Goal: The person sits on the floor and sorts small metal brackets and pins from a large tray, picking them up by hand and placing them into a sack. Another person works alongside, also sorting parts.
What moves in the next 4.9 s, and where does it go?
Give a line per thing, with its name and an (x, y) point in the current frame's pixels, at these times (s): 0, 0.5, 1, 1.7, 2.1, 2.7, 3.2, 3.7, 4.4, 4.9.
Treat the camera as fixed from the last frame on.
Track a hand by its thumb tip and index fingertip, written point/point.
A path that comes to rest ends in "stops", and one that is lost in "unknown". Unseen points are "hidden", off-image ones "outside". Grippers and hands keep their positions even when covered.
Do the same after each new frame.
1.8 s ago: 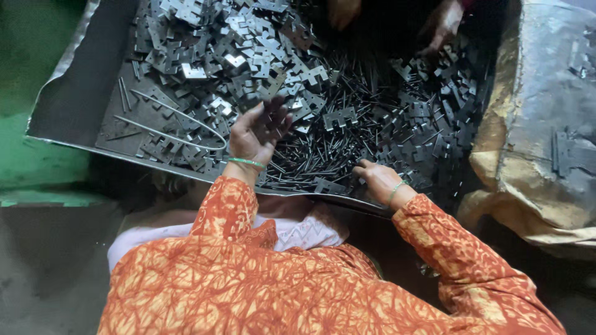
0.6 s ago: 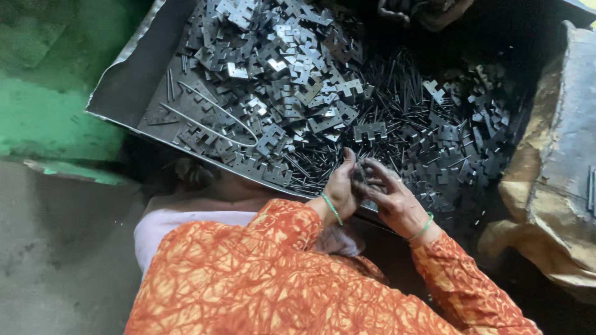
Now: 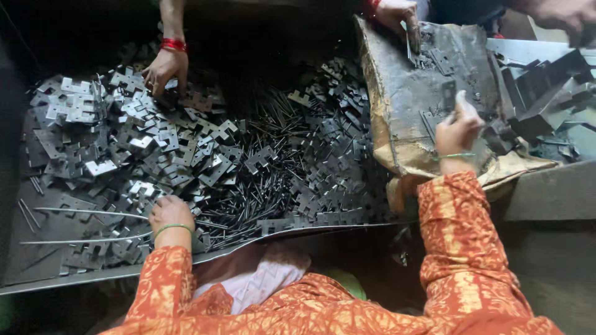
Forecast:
notched metal hinge leaf: (449, 95) (440, 124) (440, 124) (440, 124) (440, 124) hidden hidden hidden hidden hidden
notched metal hinge leaf: (449, 97) (445, 124) (445, 124) (445, 124) (445, 124) hidden hidden hidden hidden hidden
notched metal hinge leaf: hidden hidden (304, 188) (316, 180) (302, 176) (394, 126) (426, 122) (436, 126) stops
notched metal hinge leaf: hidden hidden hidden hidden hidden hidden (246, 176) (207, 181) (211, 182) (213, 183)
notched metal hinge leaf: hidden hidden hidden hidden hidden hidden hidden (303, 215) (329, 184) (324, 169)
left hand: (190, 207)/(165, 193) (233, 185)/(223, 174) (243, 211)/(233, 207) (272, 198)/(273, 201) (224, 169)/(224, 170) (269, 169)/(259, 148) (257, 179)/(253, 171) (218, 185)/(221, 174) (243, 211)/(244, 215) (223, 178)/(219, 175)
right hand: (453, 107)/(458, 81) (303, 160)/(299, 144) (295, 206)/(293, 181) (318, 172)/(313, 168) (305, 178)/(298, 161) (387, 133)/(389, 113) (423, 130)/(418, 118) (307, 223)/(304, 207) (328, 180)/(328, 178) (330, 170)/(324, 163)

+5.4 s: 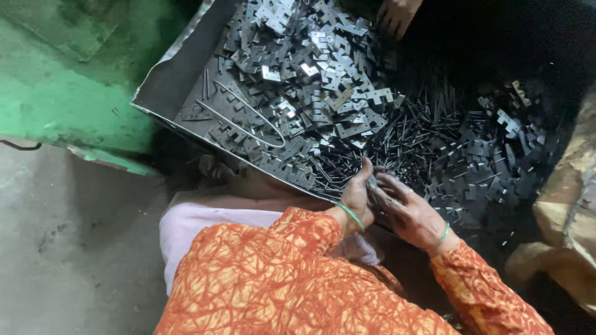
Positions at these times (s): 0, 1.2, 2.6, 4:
notched metal hinge leaf: (372, 188) outside hidden hidden
notched metal hinge leaf: (377, 192) outside hidden hidden
notched metal hinge leaf: hidden (323, 153) (321, 144) outside
notched metal hinge leaf: hidden hidden (432, 181) outside
left hand: (367, 159)/(382, 169) (320, 138)/(325, 138) (343, 153)/(338, 150) (282, 159)/(294, 147)
right hand: (388, 210)/(375, 189) outside (434, 184)/(433, 175) outside

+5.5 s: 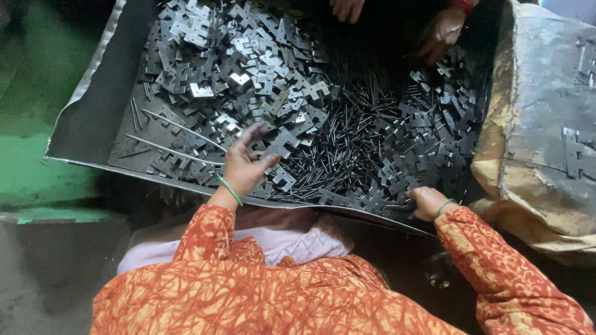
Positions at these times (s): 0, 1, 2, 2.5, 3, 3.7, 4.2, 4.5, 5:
notched metal hinge leaf: (278, 145) hidden (331, 170) (555, 121) (575, 155) (575, 155) hidden hidden hidden
notched metal hinge leaf: (406, 203) (380, 158) (338, 173) (552, 124) hidden hidden hidden hidden hidden
notched metal hinge leaf: hidden hidden hidden hidden hidden (278, 128) (300, 142) (312, 149) (330, 160)
notched metal hinge leaf: hidden hidden hidden hidden (380, 155) (409, 133) (372, 145) (386, 167) (336, 162)
left hand: (276, 156)/(267, 134) (294, 162)/(295, 162) (316, 152)/(337, 154) (281, 175)/(296, 164) (290, 176)/(290, 178) (265, 117)/(272, 113) (311, 165)/(311, 154) (318, 164)/(317, 158) (316, 138)/(334, 141)
right hand: (405, 219)/(400, 193) (378, 162)/(377, 145) (349, 184)/(347, 168) (548, 130)/(573, 107) (376, 158)/(378, 138) (417, 120)/(415, 115) (369, 148)/(367, 132) (396, 165)/(392, 157) (344, 177)/(345, 145)

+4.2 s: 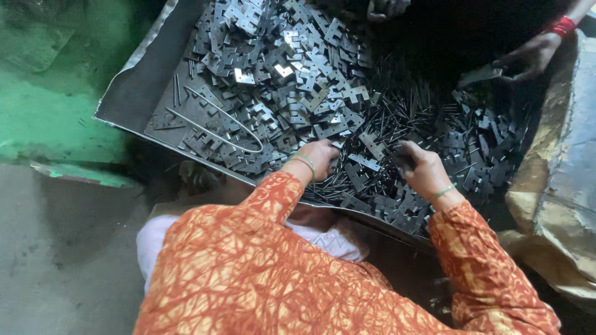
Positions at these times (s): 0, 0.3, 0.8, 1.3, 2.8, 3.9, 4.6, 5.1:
notched metal hinge leaf: (333, 143) (343, 152) (358, 166) (536, 173) outside hidden hidden hidden
notched metal hinge leaf: (401, 158) (411, 182) (363, 169) (531, 177) hidden hidden hidden hidden
notched metal hinge leaf: hidden hidden hidden hidden (406, 196) outside outside hidden
notched metal hinge leaf: hidden hidden hidden hidden hidden hidden (300, 132) (313, 142)
left hand: (336, 167)/(338, 156) (343, 168)/(343, 161) (348, 142)/(364, 148) (313, 147)/(329, 129) (338, 162)/(338, 156) (295, 142)/(281, 115) (323, 143)/(320, 136) (337, 151)/(337, 150)
right hand: (397, 160)/(398, 143) (422, 181)/(419, 172) (368, 184)/(376, 154) (534, 184)/(541, 168) (424, 199)/(424, 187) outside (377, 147)/(375, 136) (397, 162)/(398, 147)

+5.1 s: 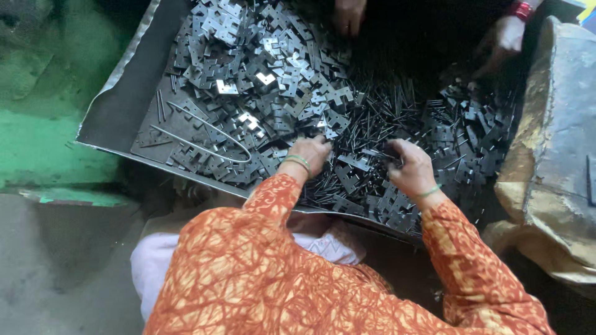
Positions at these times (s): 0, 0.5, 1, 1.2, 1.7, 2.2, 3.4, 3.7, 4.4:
notched metal hinge leaf: (301, 147) (314, 156) (326, 164) (347, 169) outside hidden hidden hidden hidden
notched metal hinge leaf: (393, 156) (412, 168) (377, 164) (358, 188) outside hidden hidden hidden hidden
notched metal hinge leaf: hidden hidden hidden hidden hidden hidden (316, 142) (353, 181) outside
notched metal hinge leaf: hidden hidden hidden hidden hidden hidden (427, 163) (357, 186) outside
left hand: (327, 152)/(327, 151) (336, 154)/(338, 151) (339, 154)/(344, 147) (360, 161)/(361, 166) (277, 161)/(275, 159) (304, 165)/(296, 156) (340, 135)/(337, 137) (351, 155)/(361, 165) (289, 191)/(290, 184)
right hand: (387, 160)/(387, 144) (426, 171)/(427, 162) (385, 169)/(385, 153) (361, 192)/(354, 173) outside (383, 173)/(385, 153) (425, 161)/(427, 144) (365, 192)/(363, 165) (595, 173)/outside

